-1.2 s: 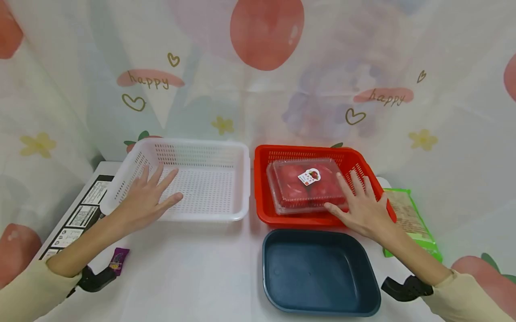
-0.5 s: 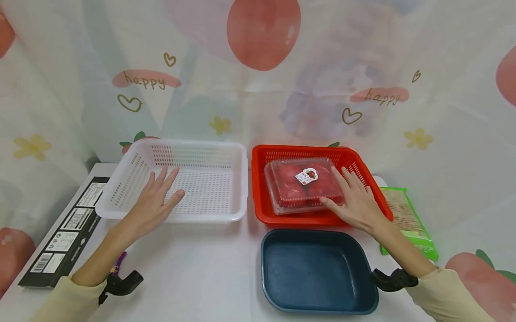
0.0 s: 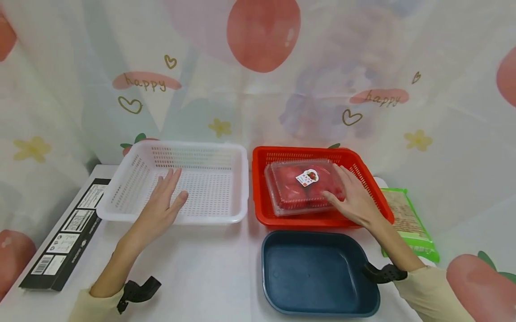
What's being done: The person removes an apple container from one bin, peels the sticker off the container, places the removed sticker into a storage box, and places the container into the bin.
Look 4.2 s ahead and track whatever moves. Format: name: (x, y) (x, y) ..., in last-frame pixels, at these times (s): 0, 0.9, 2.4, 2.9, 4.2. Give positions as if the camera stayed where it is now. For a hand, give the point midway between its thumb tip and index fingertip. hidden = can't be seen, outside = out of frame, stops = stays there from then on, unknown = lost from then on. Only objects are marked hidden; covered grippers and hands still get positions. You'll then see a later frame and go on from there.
left hand: (196, 180) (231, 191) (281, 198) (277, 195) (277, 199)

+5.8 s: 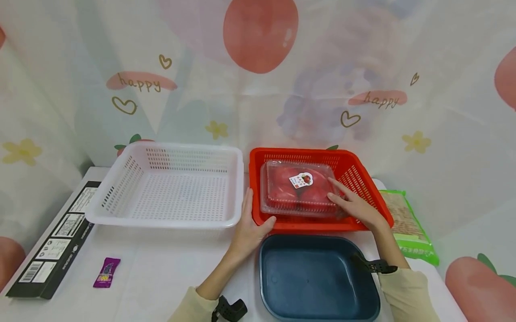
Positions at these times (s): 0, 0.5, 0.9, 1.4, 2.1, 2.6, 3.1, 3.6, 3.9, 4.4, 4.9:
clear plastic container of apples: (299, 189) (300, 189) (300, 188) (300, 189) (307, 188) (312, 188) (312, 188) (314, 186) (315, 186) (319, 182) (324, 179)
right hand: (337, 189) (336, 188) (336, 188) (338, 189) (348, 183) (353, 180) (351, 185) (354, 184) (355, 184) (359, 183) (365, 181)

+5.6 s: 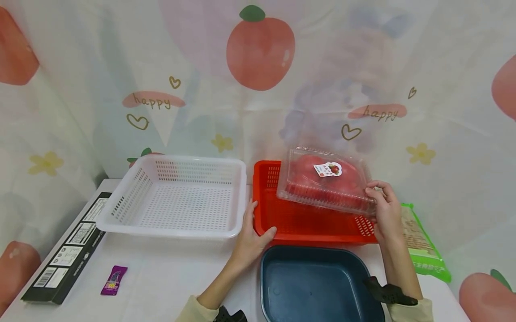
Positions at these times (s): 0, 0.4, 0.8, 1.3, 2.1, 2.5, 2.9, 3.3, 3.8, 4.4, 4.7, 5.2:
clear plastic container of apples: (327, 181) (329, 176) (325, 177) (319, 183) (318, 185) (302, 196) (289, 205) (287, 210) (283, 215) (278, 217) (274, 220) (247, 239)
left hand: (276, 215) (276, 214) (274, 213) (277, 213) (273, 205) (260, 192) (255, 198) (249, 203) (243, 206) (240, 206) (236, 208) (212, 220)
right hand: (376, 185) (382, 182) (381, 184) (379, 188) (377, 189) (360, 195) (343, 204) (344, 202) (341, 210) (336, 210) (332, 209) (308, 227)

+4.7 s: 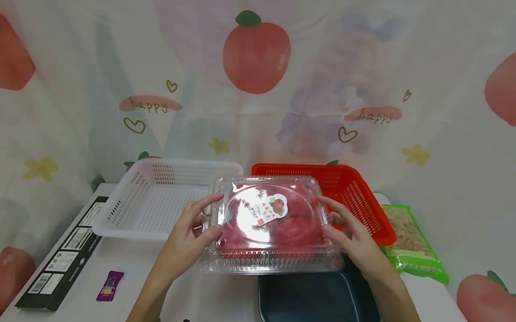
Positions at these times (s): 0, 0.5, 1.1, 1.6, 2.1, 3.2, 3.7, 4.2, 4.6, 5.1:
clear plastic container of apples: (270, 223) (244, 242) (221, 257) (202, 274) (181, 288) (178, 294) stops
left hand: (232, 211) (208, 224) (186, 239) (167, 247) (150, 268) (147, 272) (144, 262) (158, 249) (163, 249) (171, 249)
right hand: (328, 212) (305, 229) (282, 245) (266, 259) (240, 281) (227, 289) (225, 290) (224, 292) (223, 286) (197, 279)

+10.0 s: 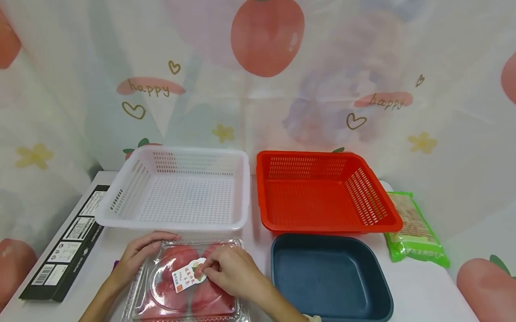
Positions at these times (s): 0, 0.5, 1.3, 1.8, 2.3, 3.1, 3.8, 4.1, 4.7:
right hand: (215, 269) (210, 264) (213, 261) stops

